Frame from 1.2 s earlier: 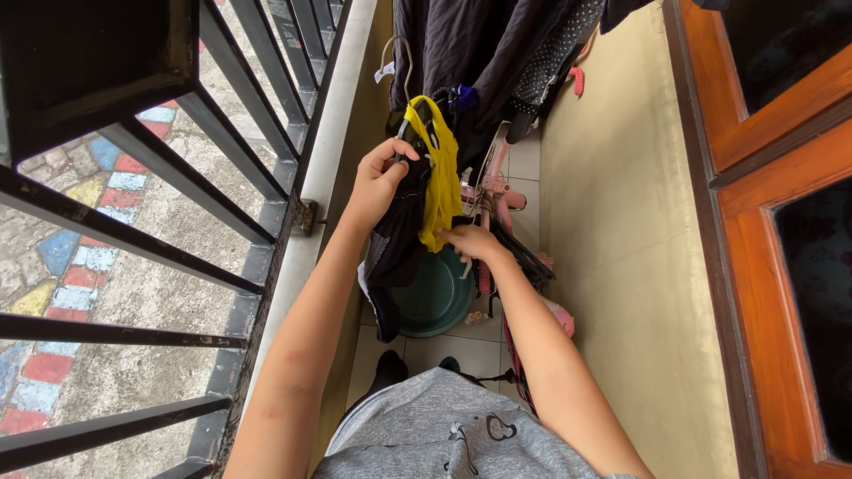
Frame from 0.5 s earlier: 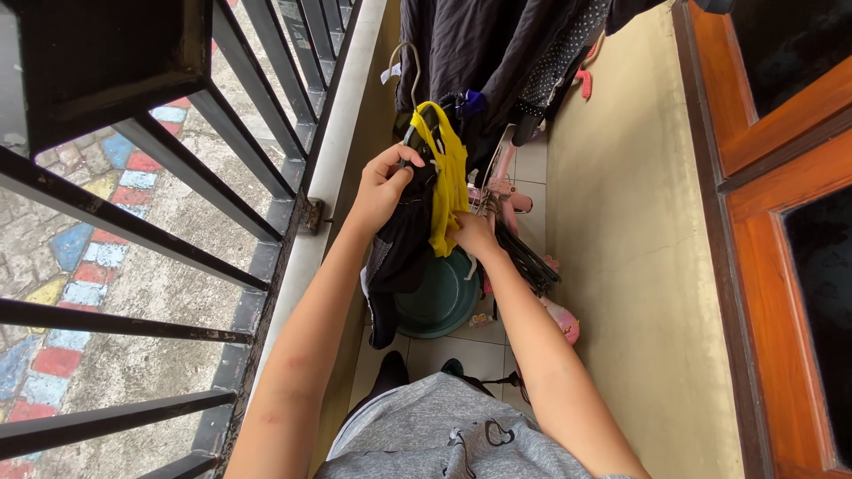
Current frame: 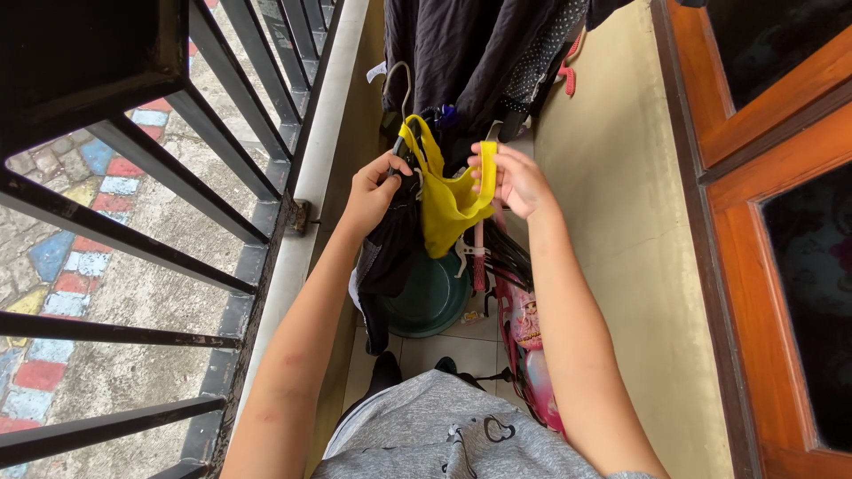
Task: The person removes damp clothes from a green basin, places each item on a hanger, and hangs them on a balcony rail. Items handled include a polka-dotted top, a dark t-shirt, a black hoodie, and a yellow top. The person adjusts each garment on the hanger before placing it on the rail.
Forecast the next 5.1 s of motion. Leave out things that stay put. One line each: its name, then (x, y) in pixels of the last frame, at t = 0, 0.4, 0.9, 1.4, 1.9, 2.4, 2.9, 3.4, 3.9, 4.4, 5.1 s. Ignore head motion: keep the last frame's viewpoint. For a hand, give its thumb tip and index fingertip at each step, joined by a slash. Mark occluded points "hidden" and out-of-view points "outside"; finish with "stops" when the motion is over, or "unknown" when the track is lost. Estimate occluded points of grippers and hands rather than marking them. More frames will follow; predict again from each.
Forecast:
yellow tank top: (449, 202) (477, 194) (456, 192) (455, 204) (461, 219) (473, 203) (491, 174) (514, 133) (529, 89) (539, 25) outside
black hanger with metal hook: (405, 140) (428, 152) (441, 152) (442, 149) (450, 151) (465, 128) (493, 79) outside outside outside outside
black shorts with blue stripe: (397, 237) (407, 244) (409, 256) (407, 245) (409, 240) (420, 214) (436, 191) (451, 164) (457, 126) (456, 66) outside
left hand: (393, 181)/(405, 177) (409, 195)/(420, 192) (421, 199)/(428, 199) (408, 187)/(408, 187) (406, 176)/(413, 178) (399, 149)/(408, 131) (402, 134)/(417, 74) (419, 90)/outside (456, 24)/outside outside outside
right hand: (493, 153)/(476, 145) (464, 116)/(460, 84) (444, 122)/(443, 91) (509, 158)/(496, 125) (510, 180)/(510, 171) (531, 168)/(540, 161) (562, 134)/(572, 125) (604, 79)/(621, 72) (641, 27)/(661, 19) outside outside

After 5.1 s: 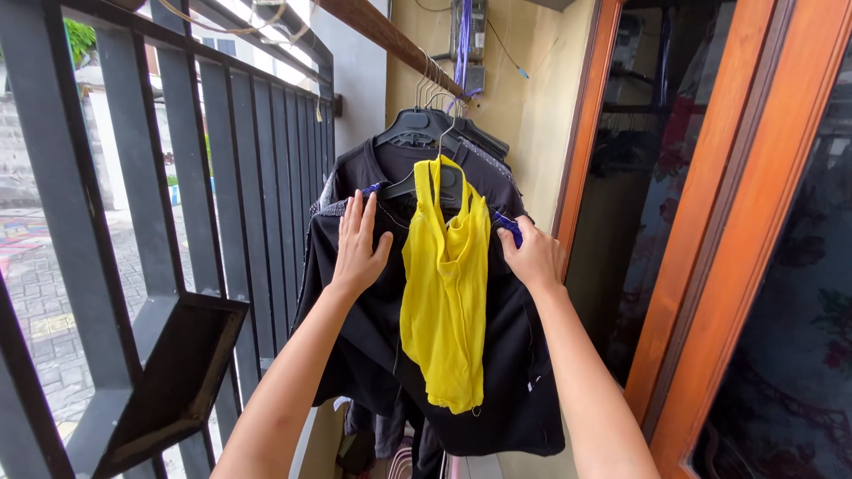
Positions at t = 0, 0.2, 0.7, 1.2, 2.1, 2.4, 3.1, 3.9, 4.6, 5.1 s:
yellow tank top: (446, 293) (440, 268) (431, 226) (425, 232) (422, 233) (422, 233) (424, 230) (427, 223) stops
black hanger with metal hook: (443, 180) (437, 155) (424, 109) (416, 120) (415, 119) (415, 119) (418, 121) stops
black shorts with blue stripe: (399, 330) (392, 313) (383, 268) (380, 270) (378, 270) (379, 273) (392, 288) (474, 274) stops
left hand: (389, 237)/(374, 192) (386, 218)/(374, 173) (383, 185)/(373, 145) (379, 186)/(371, 154) (387, 171)/(378, 137) (389, 164)/(379, 130) (413, 185)/(399, 145) (435, 245)/(417, 200) (435, 276)/(417, 228) (429, 329)/(410, 284)
right hand: (504, 232)/(516, 231) (496, 207)/(508, 209) (480, 159)/(491, 166) (466, 160)/(478, 156) (462, 142)/(483, 118) (468, 138)/(489, 111) (489, 158)/(504, 123) (499, 225)/(507, 186) (493, 265)/(500, 226) (476, 324)/(489, 283)

